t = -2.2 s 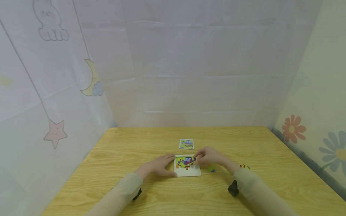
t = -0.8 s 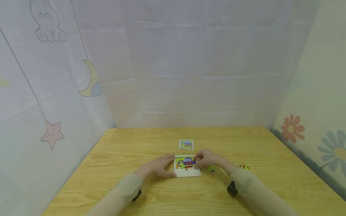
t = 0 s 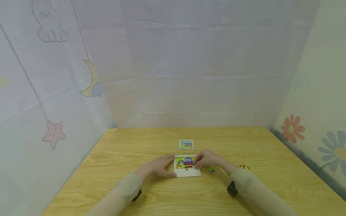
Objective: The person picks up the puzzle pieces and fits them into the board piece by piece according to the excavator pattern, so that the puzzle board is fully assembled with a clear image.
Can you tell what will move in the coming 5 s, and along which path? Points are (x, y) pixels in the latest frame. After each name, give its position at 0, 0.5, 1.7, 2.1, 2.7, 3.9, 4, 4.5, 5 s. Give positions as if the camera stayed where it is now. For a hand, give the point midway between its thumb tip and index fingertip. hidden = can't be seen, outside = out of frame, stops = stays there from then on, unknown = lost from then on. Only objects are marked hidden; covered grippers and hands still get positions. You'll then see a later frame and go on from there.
green and blue corner jigsaw piece: (211, 170) (211, 170) (211, 170) (211, 170) (211, 170) (209, 168) (209, 167) (202, 164) (193, 163)
right hand: (190, 166) (191, 162) (201, 161) (202, 164) (206, 170) (204, 163) (204, 163) (197, 160) (190, 160)

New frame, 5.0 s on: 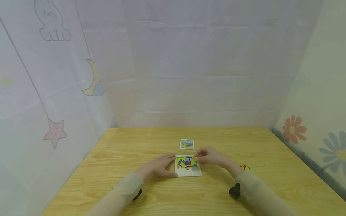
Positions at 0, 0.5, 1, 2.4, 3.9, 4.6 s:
green and blue corner jigsaw piece: (194, 163) (186, 164) (183, 167) (181, 170) stops
right hand: (191, 159) (184, 161) (180, 163) (176, 168) (178, 168) (190, 156)

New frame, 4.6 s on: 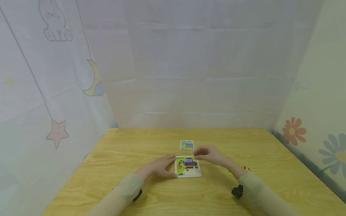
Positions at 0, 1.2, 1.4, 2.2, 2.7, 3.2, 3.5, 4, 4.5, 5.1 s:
green edge jigsaw piece with red curve: (233, 172) (233, 172) (233, 172) (233, 172) (232, 173) (232, 173) (232, 173) (229, 170) (226, 168) (215, 164)
right hand: (190, 157) (217, 160) (221, 162) (226, 168) (228, 173) (228, 174) (229, 173) (227, 168) (222, 164) (213, 160)

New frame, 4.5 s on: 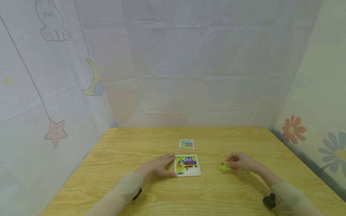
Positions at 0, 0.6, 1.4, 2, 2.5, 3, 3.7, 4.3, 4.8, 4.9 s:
green edge jigsaw piece with red curve: (225, 167) (215, 163) (201, 163) (192, 164) (189, 167) (187, 169) stops
right hand: (222, 163) (212, 159) (200, 160) (191, 162) (187, 164) (186, 168) (185, 168) (185, 171) (186, 169) (187, 168)

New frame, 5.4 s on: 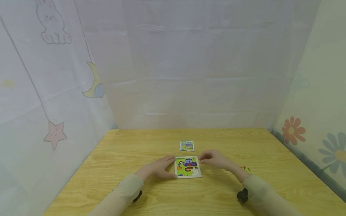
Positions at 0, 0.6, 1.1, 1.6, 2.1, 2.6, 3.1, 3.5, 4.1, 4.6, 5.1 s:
green corner jigsaw piece with red stripe: (245, 169) (245, 169) (245, 169) (245, 169) (245, 169) (244, 168) (244, 169) (244, 169) (243, 170) (237, 165) (227, 161)
right hand: (195, 161) (209, 157) (223, 157) (232, 157) (236, 161) (238, 168) (238, 170) (239, 171) (239, 169) (234, 163) (225, 161)

